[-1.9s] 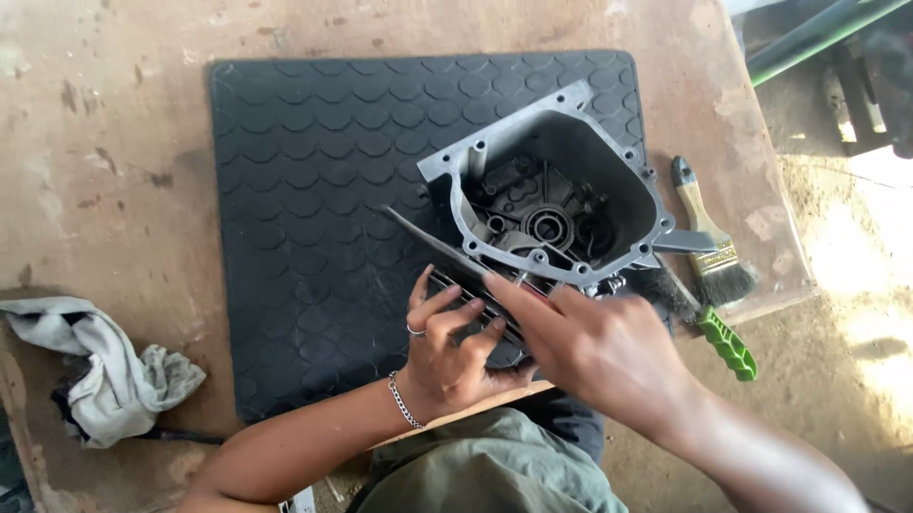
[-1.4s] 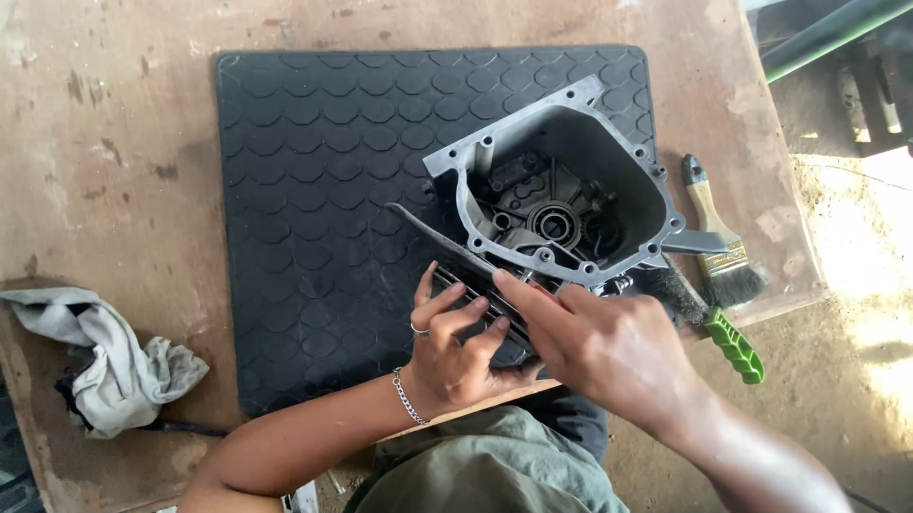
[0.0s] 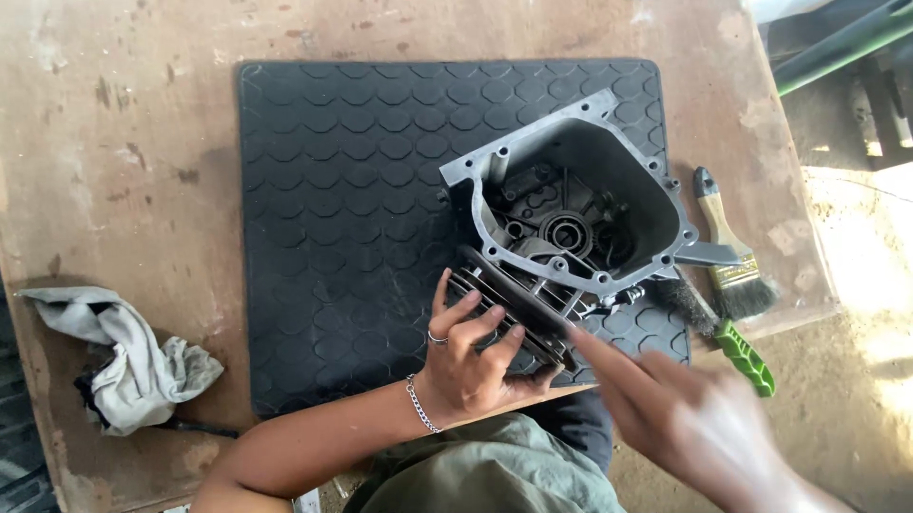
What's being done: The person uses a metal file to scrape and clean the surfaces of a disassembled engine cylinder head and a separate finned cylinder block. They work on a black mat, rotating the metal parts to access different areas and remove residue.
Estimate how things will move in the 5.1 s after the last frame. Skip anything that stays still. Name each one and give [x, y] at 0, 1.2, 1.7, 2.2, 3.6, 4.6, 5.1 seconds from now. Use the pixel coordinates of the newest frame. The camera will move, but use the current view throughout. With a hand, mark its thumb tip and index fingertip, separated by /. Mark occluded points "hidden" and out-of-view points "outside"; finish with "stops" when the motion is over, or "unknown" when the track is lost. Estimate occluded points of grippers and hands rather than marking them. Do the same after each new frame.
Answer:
long wire brush with red and black handle: [562, 325] [519, 285] [501, 273] [495, 266] [566, 321] [603, 345] [572, 325]
right hand: [613, 375]/[589, 319] [573, 331]/[544, 282] [546, 313]/[520, 263] [529, 296]/[513, 255] [620, 365]/[598, 322] [658, 401]/[632, 345] [630, 380]/[592, 324]

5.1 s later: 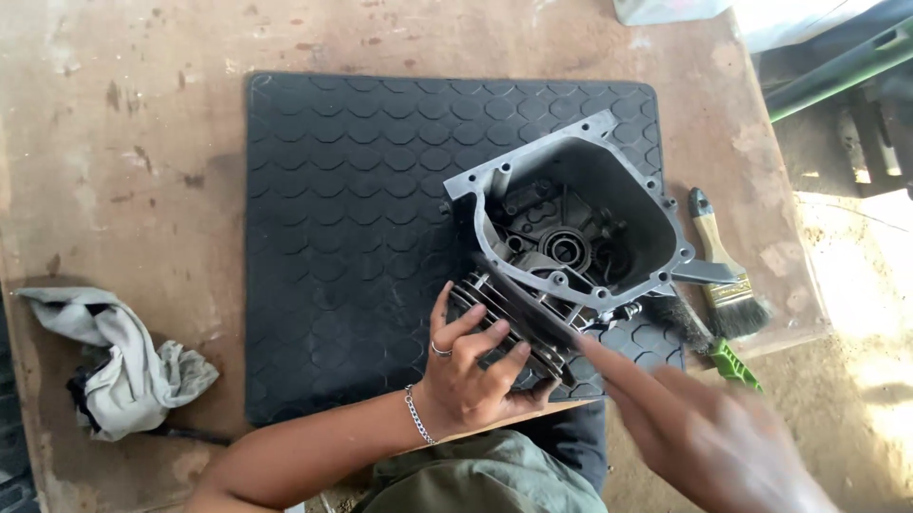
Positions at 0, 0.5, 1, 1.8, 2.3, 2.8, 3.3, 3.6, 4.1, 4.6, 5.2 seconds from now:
long wire brush with red and black handle: [573, 335] [541, 308] [526, 307] [568, 351] [574, 356] [575, 354] [579, 348] [500, 279] [620, 287] [540, 287] [530, 278]
left hand: [554, 375]/[528, 344] [548, 363]/[526, 339] [548, 364]/[527, 336] [549, 365]/[523, 334] [550, 368]/[521, 339] [551, 367]/[522, 335] [549, 366]/[523, 333] [542, 359]/[522, 338] stops
right hand: [629, 389]/[592, 334] [592, 362]/[563, 307] [581, 371]/[549, 307] [619, 404]/[589, 349] [627, 412]/[601, 361] [637, 411]/[600, 362] [646, 407]/[604, 353] [538, 319]/[520, 275] [668, 349]/[653, 293] [582, 335]/[563, 289] [563, 310]/[552, 276]

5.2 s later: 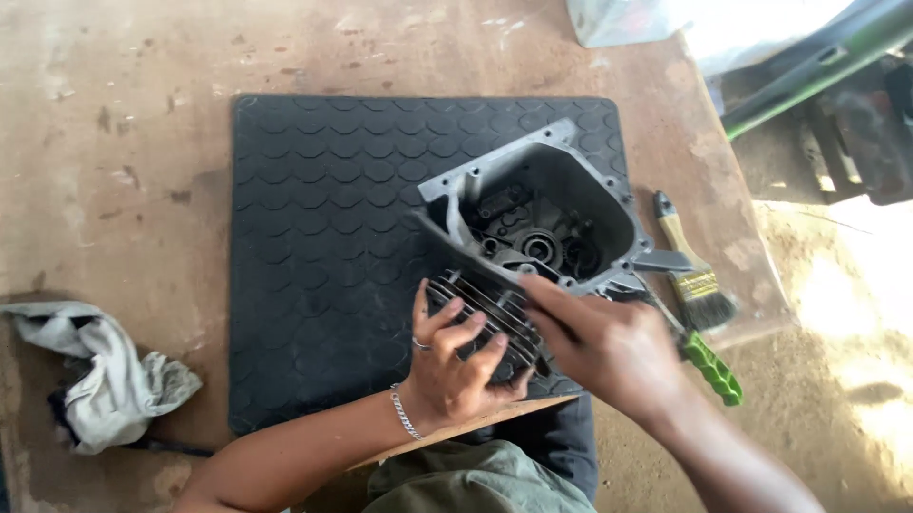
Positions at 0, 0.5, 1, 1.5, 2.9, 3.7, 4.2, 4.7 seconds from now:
long wire brush with red and black handle: [511, 281] [577, 313] [496, 262] [502, 274] [566, 322] [493, 284] [492, 284] [538, 327]
right hand: [544, 310]/[530, 277] [608, 362]/[597, 307] [535, 297]/[512, 256] [544, 304]/[522, 267] [619, 369]/[593, 326] [537, 318]/[514, 284] [538, 319]/[518, 283] [590, 367]/[564, 325]

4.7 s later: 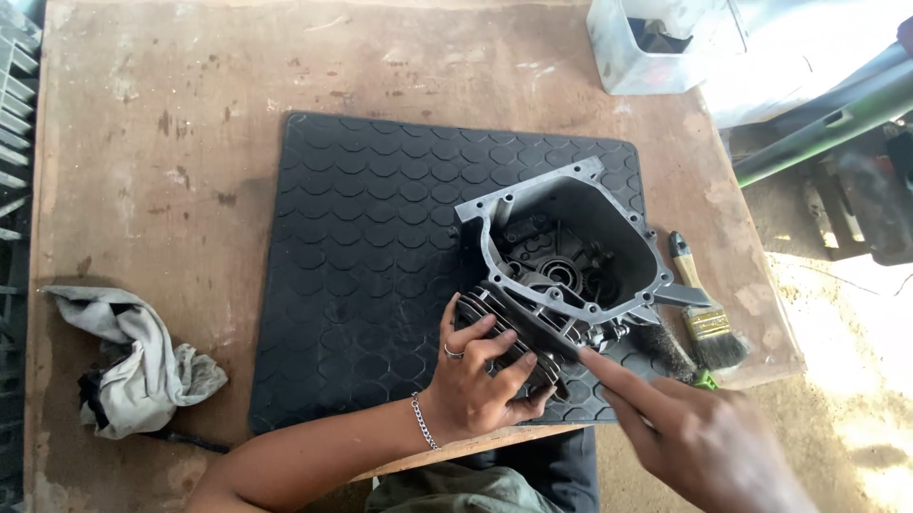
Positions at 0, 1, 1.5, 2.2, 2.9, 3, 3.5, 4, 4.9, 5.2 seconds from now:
long wire brush with red and black handle: [571, 349] [591, 375] [538, 322] [544, 321] [588, 345] [594, 340] [577, 339] [582, 334] [650, 310] [613, 318]
left hand: [550, 386]/[536, 354] [550, 383]/[531, 358] [547, 382]/[529, 359] [549, 377]/[529, 357] [546, 381]/[523, 360] [544, 381]/[520, 362] [540, 385]/[513, 370] [566, 410]/[533, 329] [562, 394]/[550, 273] [544, 365]/[553, 268]
right hand: [620, 391]/[596, 348] [645, 430]/[625, 387] [579, 364]/[566, 319] [583, 364]/[573, 323] [603, 404]/[621, 361] [609, 403]/[634, 363] [599, 400]/[616, 357] [602, 393]/[612, 350] [655, 366]/[679, 335] [624, 378]/[646, 344]

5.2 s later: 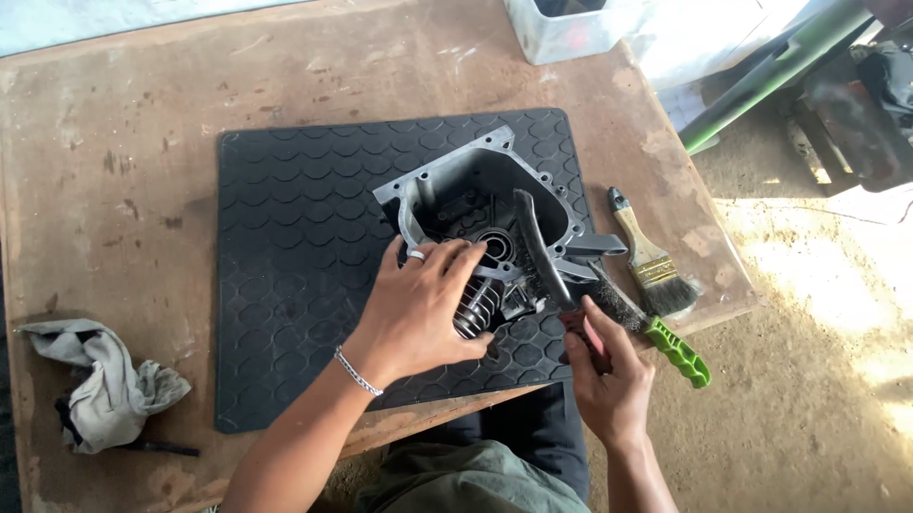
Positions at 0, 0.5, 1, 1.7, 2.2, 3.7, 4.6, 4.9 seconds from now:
grey metal engine block with cooling fins: [478, 232] [464, 244] [466, 244] [465, 218] [458, 208] [457, 217] [455, 207] [459, 209]
long wire brush with red and black handle: [555, 282] [597, 291] [572, 308] [551, 341] [542, 327] [509, 359] [500, 371] [498, 341]
left hand: [486, 336]/[478, 240] [421, 339]/[449, 245] [485, 295]/[461, 272] [466, 276]/[442, 231] [460, 252]/[420, 226] [471, 265]/[443, 244] [467, 265]/[447, 254] [465, 264]/[446, 255]
right hand: [573, 340]/[589, 303] [606, 348]/[627, 312] [597, 359]/[609, 322] [583, 374]/[580, 346] [570, 363]/[568, 332] [527, 395]/[534, 371] [524, 412]/[529, 389] [519, 372]/[528, 350]

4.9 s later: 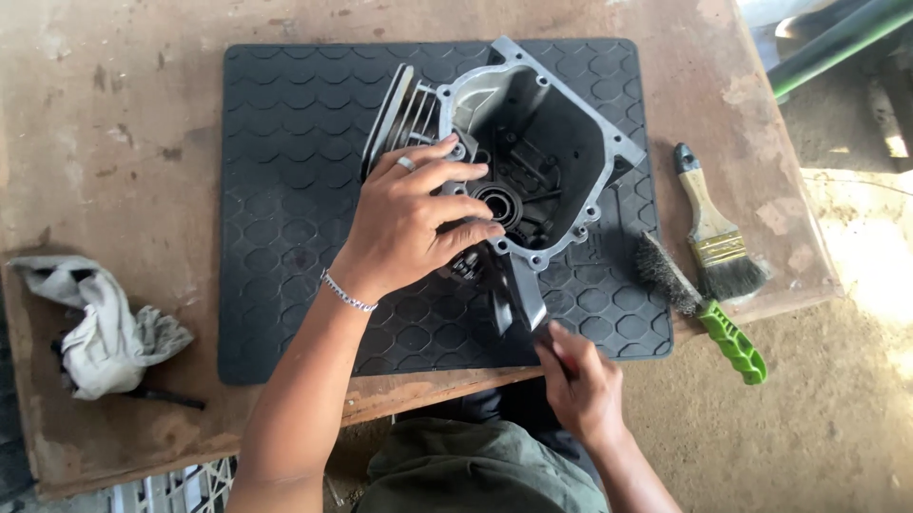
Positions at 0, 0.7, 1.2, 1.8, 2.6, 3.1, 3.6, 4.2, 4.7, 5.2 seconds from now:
grey metal engine block with cooling fins: [499, 165] [503, 165] [504, 168] [502, 232] [524, 197] [517, 184] [521, 175] [519, 163] [518, 158] [516, 154]
long wire brush with red and black handle: [525, 316] [530, 350] [605, 325] [601, 350] [628, 272] [622, 255] [627, 234] [626, 193] [631, 207] [630, 227]
left hand: [501, 231]/[479, 219] [513, 249]/[487, 215] [546, 178]/[487, 178] [561, 177]/[465, 182] [613, 183]/[553, 80] [561, 257]/[527, 114] [559, 260]/[537, 257] [565, 246]/[563, 251] [568, 236]/[560, 246] [566, 232]/[559, 245]
right hand: [546, 351]/[559, 330] [556, 396]/[564, 375] [610, 372]/[632, 358] [604, 388]/[632, 377] [616, 331]/[643, 309] [619, 313]/[641, 286] [639, 306]/[654, 261] [644, 263]/[662, 217] [650, 274]/[663, 234] [651, 287]/[663, 243]

